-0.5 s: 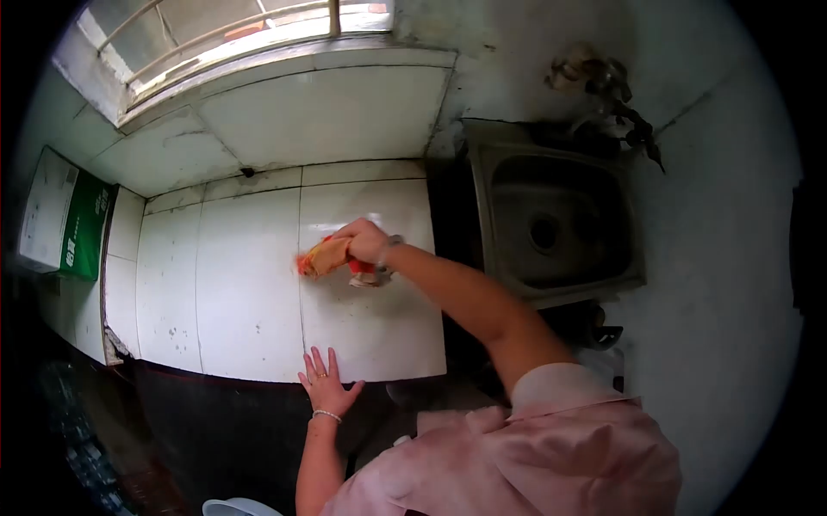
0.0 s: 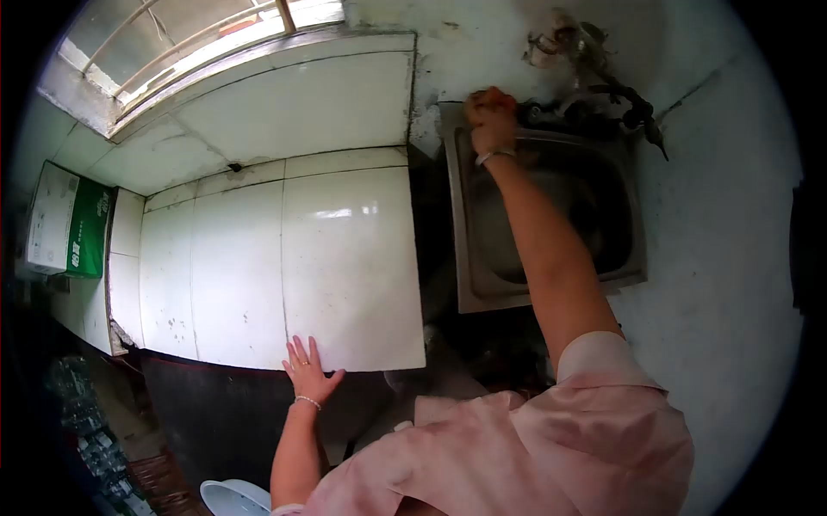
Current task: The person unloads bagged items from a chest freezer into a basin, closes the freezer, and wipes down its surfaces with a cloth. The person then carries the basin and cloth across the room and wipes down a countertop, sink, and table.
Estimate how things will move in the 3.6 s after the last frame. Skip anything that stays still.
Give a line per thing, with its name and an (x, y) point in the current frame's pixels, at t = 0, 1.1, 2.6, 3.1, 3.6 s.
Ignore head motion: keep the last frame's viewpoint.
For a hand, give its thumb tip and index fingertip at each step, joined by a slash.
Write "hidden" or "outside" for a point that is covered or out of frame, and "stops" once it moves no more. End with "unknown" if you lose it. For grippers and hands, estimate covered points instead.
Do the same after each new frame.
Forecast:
orange and red cloth: (492, 106) (546, 271) (572, 232) (293, 351) (300, 268)
left hand: (342, 375)/(308, 340) (333, 370)/(309, 333) (344, 398)/(321, 384) (361, 496)/(346, 492) (355, 504)/(330, 506)
right hand: (468, 112)/(470, 117) (583, 275)/(577, 257) (594, 224)/(584, 203) (306, 354)/(297, 344) (301, 293)/(293, 280)

